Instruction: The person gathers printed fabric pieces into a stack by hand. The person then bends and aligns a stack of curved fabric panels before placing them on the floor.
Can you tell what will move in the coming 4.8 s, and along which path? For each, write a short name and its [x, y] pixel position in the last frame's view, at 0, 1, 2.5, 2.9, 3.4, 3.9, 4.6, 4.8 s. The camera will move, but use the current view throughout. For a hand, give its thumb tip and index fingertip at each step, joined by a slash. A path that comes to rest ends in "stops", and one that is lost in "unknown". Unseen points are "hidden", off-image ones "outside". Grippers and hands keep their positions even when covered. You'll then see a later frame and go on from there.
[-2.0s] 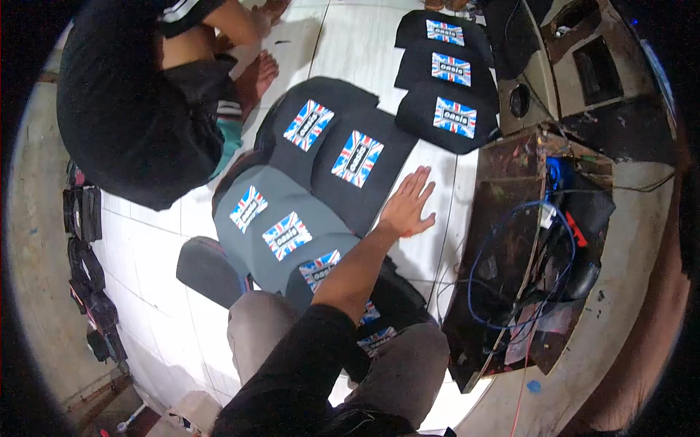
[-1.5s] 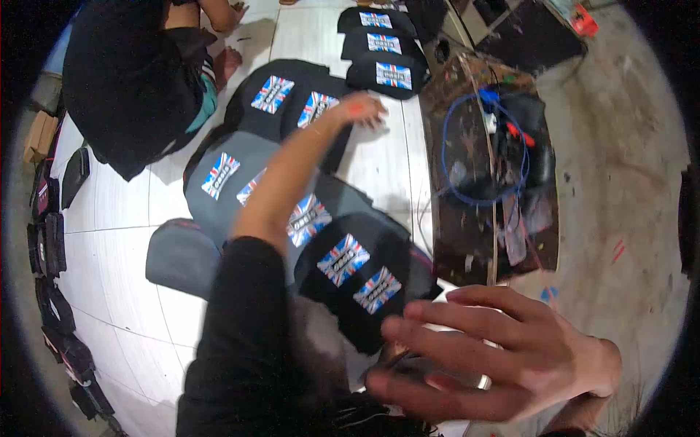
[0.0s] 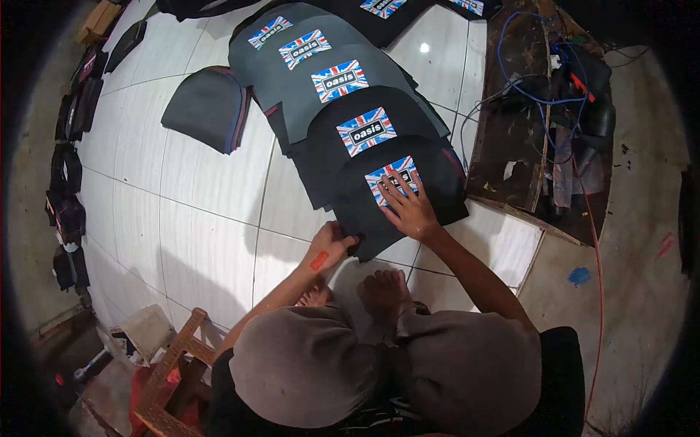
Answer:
black printed fabric bundle: [395, 194] [393, 193] [392, 199] [287, 265] [256, 254] stops
left hand: [356, 239]/[343, 232] [360, 220]/[355, 216] [352, 231]/[351, 222] [245, 289]/[246, 282] [278, 212]/[267, 202] [335, 179]/[315, 174] [335, 168]/[331, 163] [332, 169]/[330, 161]

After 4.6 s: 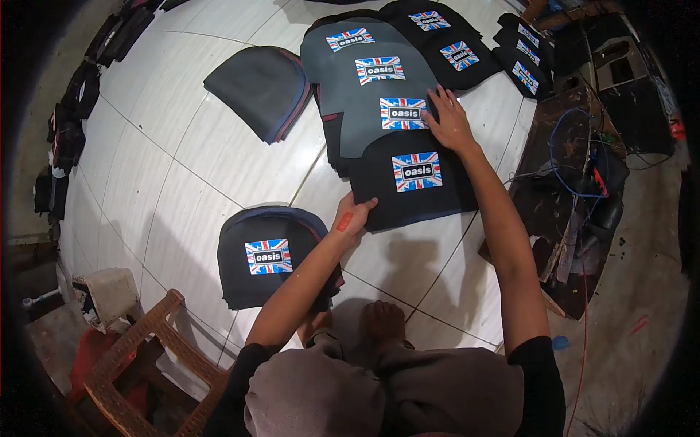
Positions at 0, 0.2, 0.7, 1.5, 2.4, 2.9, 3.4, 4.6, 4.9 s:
black printed fabric bundle: [417, 173] [416, 173] [373, 244] [255, 260] stops
gray printed fabric bundle: [404, 114] [404, 114] [404, 114] [404, 114] [401, 121] [399, 122] [400, 120] [400, 123] [396, 143]
left hand: [378, 196]/[372, 189] [375, 196]/[373, 188] [325, 261]/[322, 246] [300, 189]/[288, 174] [355, 148]/[332, 139] [355, 132]/[331, 126] [361, 126]/[345, 123] [360, 139]/[356, 131] [350, 163]/[346, 156]
right hand: [425, 108]/[432, 88] [415, 106]/[416, 82] [414, 105]/[413, 80] [413, 109]/[409, 84] [403, 87]/[414, 68] [398, 76]/[414, 63] [399, 70]/[413, 61] [389, 60]/[395, 41] [388, 59]/[393, 40]

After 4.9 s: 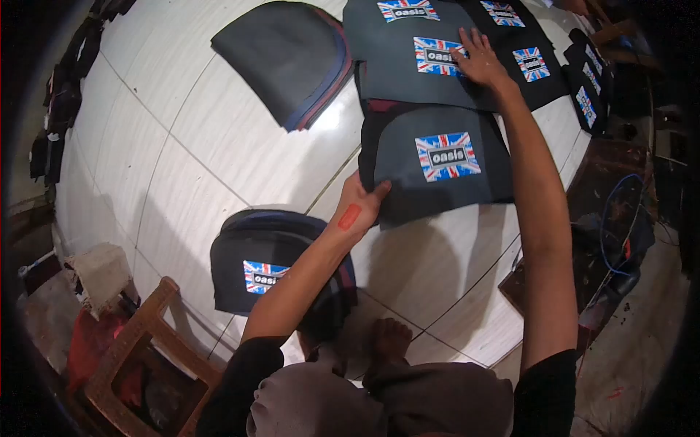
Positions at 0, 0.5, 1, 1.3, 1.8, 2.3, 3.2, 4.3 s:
gray printed fabric bundle: [446, 157] [275, 297] [279, 294] [279, 294] [279, 294] [279, 294] [279, 294] hidden
gray printed fabric bundle: [439, 57] [439, 57] [439, 57] [439, 59] [438, 59] [439, 58] [401, 139] [269, 289]
left hand: [390, 178]/[384, 163] [220, 303]/[217, 292] [325, 175]/[310, 148] [383, 110]/[351, 94] [398, 82]/[369, 82] [403, 70]/[388, 73] [338, 180]/[329, 169] [248, 108]/[202, 106]
right hand: [450, 47]/[460, 25] [452, 46]/[461, 24] [445, 46]/[464, 25] [442, 39]/[467, 20] [441, 39]/[465, 20] [440, 40]/[465, 21] [450, 24]/[467, 11] outside

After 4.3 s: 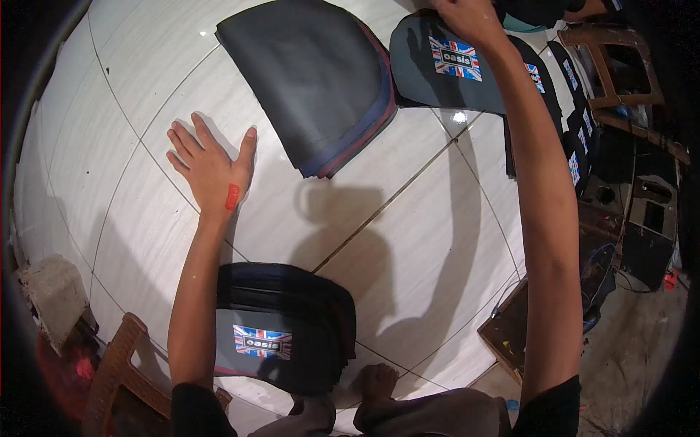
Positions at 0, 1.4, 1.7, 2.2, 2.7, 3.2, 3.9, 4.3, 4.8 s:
gray printed fabric bundle: [455, 59] [455, 59] [458, 60] [458, 57] [446, 159] [397, 264] [387, 311] [267, 384] [281, 380]
black printed fabric bundle: [546, 92] [546, 92] [546, 92] [546, 92] [546, 92] [546, 92] [546, 92] [546, 92] [491, 169]
black printed fabric bundle: [535, 79] [535, 79] [535, 79] [535, 79] [535, 79] [535, 79] [535, 79] [535, 79] [532, 227]
right hand: outside [425, 71]/[436, 48] [413, 113]/[442, 64] [447, 85]/[444, 61] [449, 209]/[452, 178] [388, 336]/[384, 309] [472, 180]/[487, 152] [471, 179]/[488, 151] [433, 230]/[455, 200]

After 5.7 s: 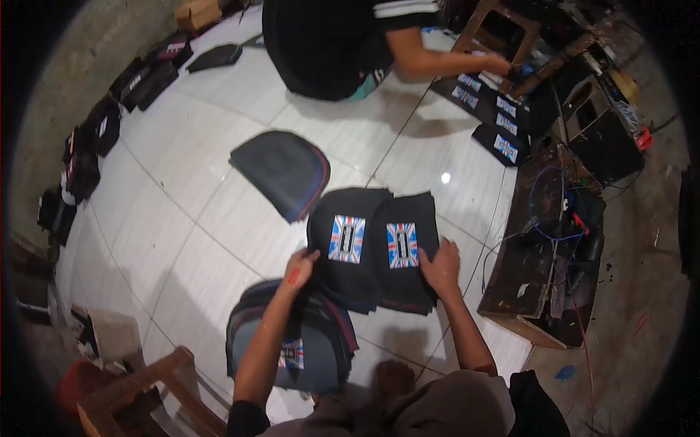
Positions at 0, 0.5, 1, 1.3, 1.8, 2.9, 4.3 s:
black printed fabric bundle: [347, 239] [351, 248] [355, 253] [356, 255] [338, 254] hidden hidden
black printed fabric bundle: [402, 246] [398, 246] [407, 248] [461, 241] [371, 256] [271, 344] [294, 331]
left hand: [318, 246]/[311, 248] [331, 260]/[329, 251] [331, 264]/[330, 256] [331, 266]/[330, 256] [331, 266]/[332, 260] [242, 325]/[250, 314] [251, 331]/[243, 330]
right hand: [422, 247]/[442, 237] [424, 254]/[439, 252] [430, 257]/[429, 258] [487, 239]/[491, 239] [389, 265]/[384, 269] [361, 302]/[351, 313] [304, 348]/[291, 330]

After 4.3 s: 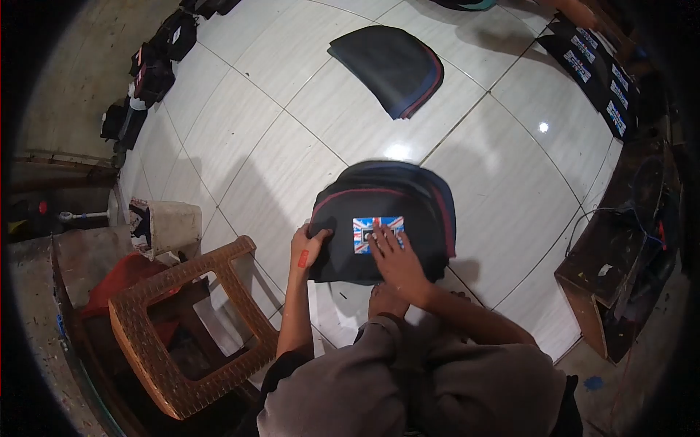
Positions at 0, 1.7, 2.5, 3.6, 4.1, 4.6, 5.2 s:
black printed fabric bundle: hidden hidden [329, 212] [504, 189] [501, 190] [505, 187] [509, 190]
black printed fabric bundle: [377, 235] [430, 182] [486, 188] hidden hidden hidden hidden
left hand: [326, 228]/[317, 226] [364, 264]/[382, 243] [307, 234]/[309, 228] [465, 170]/[445, 155] [461, 190]/[440, 174] [474, 211]/[447, 178] [468, 198]/[455, 192]
right hand: [380, 257]/[372, 233] [469, 226]/[475, 194] [521, 195]/[519, 187] [518, 197]/[510, 195] [557, 167]/[560, 179] [541, 172]/[560, 171] [546, 169]/[552, 179]

